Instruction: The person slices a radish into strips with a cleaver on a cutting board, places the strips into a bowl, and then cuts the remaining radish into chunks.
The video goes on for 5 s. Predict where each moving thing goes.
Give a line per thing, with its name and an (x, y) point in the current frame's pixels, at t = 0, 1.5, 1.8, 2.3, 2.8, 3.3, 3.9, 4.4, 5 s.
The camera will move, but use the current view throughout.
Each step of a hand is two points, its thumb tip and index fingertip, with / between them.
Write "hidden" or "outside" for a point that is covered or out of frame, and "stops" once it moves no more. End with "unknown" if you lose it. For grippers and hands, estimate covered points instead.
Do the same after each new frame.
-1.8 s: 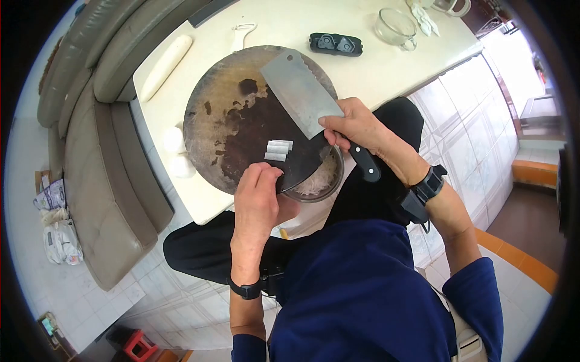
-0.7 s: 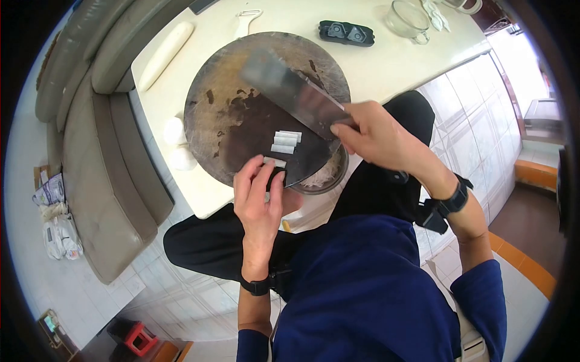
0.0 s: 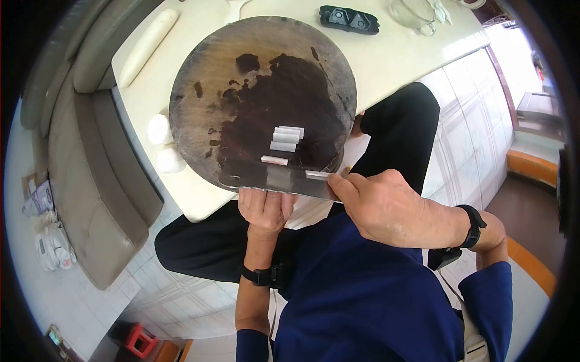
steel cleaver with black handle: (295, 180) (264, 154) (269, 177) (281, 179) (275, 178) (281, 122) (280, 137) (325, 100) (315, 77)
thin white radish strips: (275, 161) (273, 162) (274, 161) (274, 161) (274, 161) (273, 162) hidden hidden (258, 116)
flat white radish slice: (317, 174) hidden (295, 168) (307, 170) (300, 167) hidden hidden (254, 164) (283, 116)
left hand: (286, 180)/(279, 173) (284, 179)/(278, 171) (282, 180)/(277, 173) (283, 180)/(278, 171) (281, 180)/(277, 176) (273, 172)/(269, 166) (245, 148)/(250, 124) (244, 162)/(232, 142) (273, 111)/(273, 103)
right hand: (356, 203)/(348, 183) (308, 179)/(304, 168) (330, 193)/(329, 181) (340, 196)/(339, 185) (337, 194)/(327, 181) (308, 148)/(320, 156) (305, 155)/(309, 164) (337, 124)/(341, 130) (341, 97)/(346, 104)

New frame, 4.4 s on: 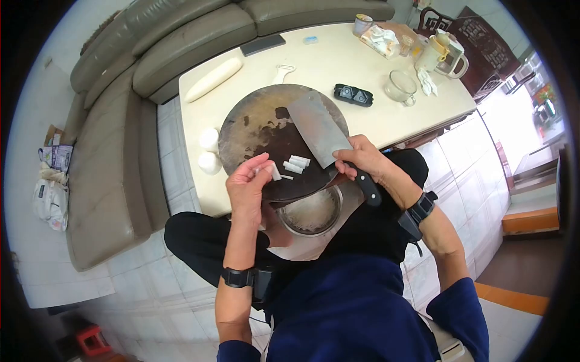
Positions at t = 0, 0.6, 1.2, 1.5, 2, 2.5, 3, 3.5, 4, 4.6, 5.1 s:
steel cleaver with black handle: (328, 138) (324, 126) (344, 118) (343, 117) (342, 116) (318, 128) (311, 191) (312, 199) (287, 187) (295, 193) (278, 186)
thin white radish strips: hidden (284, 146) (290, 136) (287, 132) (277, 164) (282, 186) (280, 187) (280, 187) (279, 188) (282, 190) (278, 187)
flat white radish slice: (275, 172) (300, 149) (308, 140) stops
left hand: (270, 167)/(265, 153) (295, 143)/(296, 138) (297, 134)/(296, 124) (288, 131)/(288, 122) (277, 154)/(276, 148) (279, 182)/(276, 176) (279, 194)/(280, 186) (276, 199)/(277, 192) (279, 203)/(279, 194) stops
right hand: (334, 155)/(337, 160) (339, 140)/(342, 145) (358, 134)/(360, 141) (356, 133)/(358, 140) (356, 132)/(357, 140) (349, 156)/(352, 157) (343, 212)/(345, 205) (347, 221)/(348, 210) (321, 214)/(320, 203) (331, 219)/(328, 208) (309, 215)/(308, 205)

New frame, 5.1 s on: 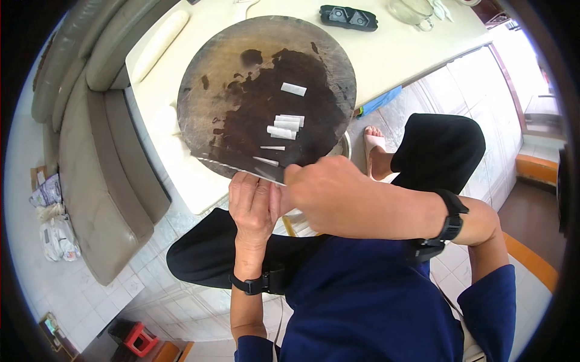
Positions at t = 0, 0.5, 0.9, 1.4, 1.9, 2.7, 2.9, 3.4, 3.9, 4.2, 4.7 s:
steel cleaver with black handle: (261, 172) (294, 142) (304, 149) (306, 159) (306, 157) (272, 152) (285, 148) (308, 145) (322, 146) (347, 169) (322, 187)
thin white radish strips: (266, 161) (268, 161) (273, 151) (272, 151) (272, 149) (270, 148) (273, 151) (267, 162) (269, 156) (269, 156) (261, 177)
left hand: (271, 182)/(266, 173) (267, 168)/(261, 160) (278, 168)/(276, 154) (278, 171)/(277, 158) (277, 171)/(278, 157) (278, 173)/(276, 161) (278, 172)/(275, 159) (246, 163)/(242, 142) (250, 184)/(247, 165) (248, 198)/(246, 185) (248, 192)/(252, 182)
right hand: (312, 204)/(308, 192) (335, 175)/(341, 169) (350, 182)/(352, 174) (354, 183)/(360, 179) (363, 183)/(362, 176) (315, 180)/(315, 170) (330, 173)/(336, 169) (348, 175)/(347, 190) (357, 178)/(361, 192) (383, 198)/(389, 208) (359, 206)/(369, 215)

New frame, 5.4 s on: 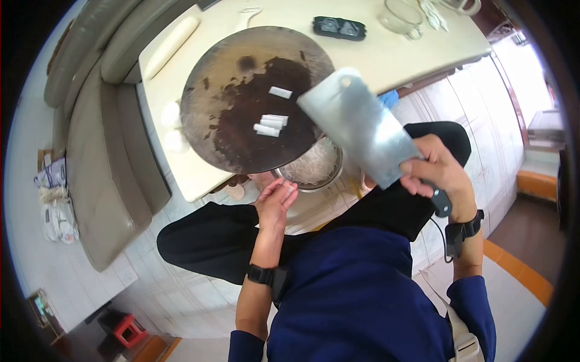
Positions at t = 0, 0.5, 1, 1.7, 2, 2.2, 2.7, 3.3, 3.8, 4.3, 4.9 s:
steel cleaver with black handle: (370, 136) (408, 116) (408, 116) (408, 113) (404, 112) stops
thin white radish strips: (279, 188) (289, 174) hidden hidden hidden hidden hidden hidden hidden hidden hidden
flat white radish slice: (271, 123) (271, 123) (271, 123) (271, 123) (271, 123) (271, 123) (271, 123) (274, 123) (277, 106) (286, 112) (285, 117)
narrow white radish slice: (266, 130) (266, 130) (266, 130) (266, 130) (268, 131) (268, 136) (270, 142) stops
left hand: (284, 183)/(281, 176) (295, 172)/(293, 166) (295, 166)/(293, 163) (301, 171)/(298, 157) (266, 141)/(261, 123) (265, 144)/(261, 132) (261, 148)/(266, 137) (267, 125)/(269, 117) (269, 106)/(273, 99) (278, 108)/(285, 105) (279, 113)/(284, 113)
right hand: (404, 167)/(407, 181) (428, 140)/(420, 147) (427, 140)/(418, 148) (424, 140)/(419, 143) (420, 138)/(416, 141) (420, 138)/(415, 143) (417, 140)/(416, 144) (417, 141)/(414, 144) (417, 142)/(412, 147) stops

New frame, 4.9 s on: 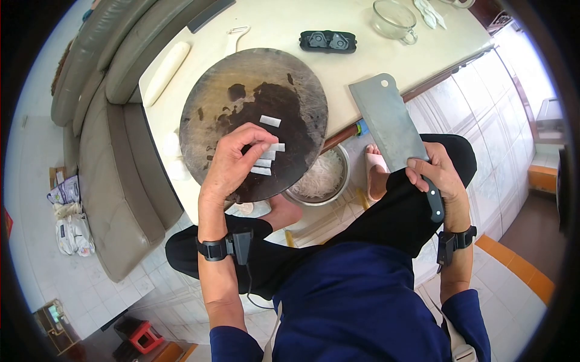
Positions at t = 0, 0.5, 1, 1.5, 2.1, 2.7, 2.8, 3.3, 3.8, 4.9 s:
steel cleaver with black handle: (393, 132) (392, 132) (391, 132) (392, 133) (392, 133) (391, 133) (391, 134) (391, 134) (391, 134) (404, 111)
flat white radish slice: (275, 147) (269, 142) (258, 134) (262, 132) (265, 131) (265, 131) (265, 131) (269, 137) stops
left hand: (267, 145)/(273, 144) (263, 139)/(265, 133) (254, 132)/(258, 121) (262, 138)/(259, 127) (271, 147)/(267, 140) (259, 139)/(258, 131) (254, 138)/(259, 129) (253, 141)/(264, 131) (259, 130)/(269, 118) (265, 144)/(266, 125)
right hand: (412, 163)/(409, 170) (410, 163)/(406, 170) (409, 163)/(405, 169) (410, 163)/(405, 170) (410, 164)/(406, 171) (410, 165)/(406, 171) (410, 165)/(406, 171) (409, 165)/(406, 171) (408, 165)/(406, 172) (416, 150)/(412, 155)

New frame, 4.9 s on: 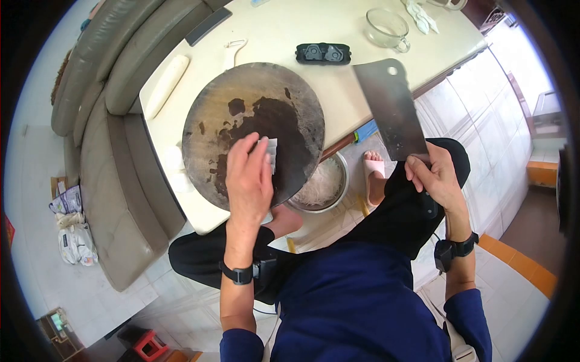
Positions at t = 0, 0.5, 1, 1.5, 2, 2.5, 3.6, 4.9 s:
steel cleaver with black handle: (397, 121) (273, 149) (270, 152) (255, 151) (262, 152) (263, 151) (260, 151) (266, 160)
left hand: (265, 158)/(266, 140) (281, 165)/(274, 151) (283, 165)/(273, 153) (282, 167)/(274, 152) (280, 167)/(274, 154) (281, 167)/(272, 153) (278, 167)/(270, 154) (278, 174)/(270, 158)
right hand: (410, 158)/(406, 163) (325, 163)/(321, 154) (320, 167)/(313, 157) (300, 163)/(292, 154) (310, 166)/(301, 157) (307, 161)/(304, 155) (303, 158)/(301, 153) (309, 170)/(307, 165)

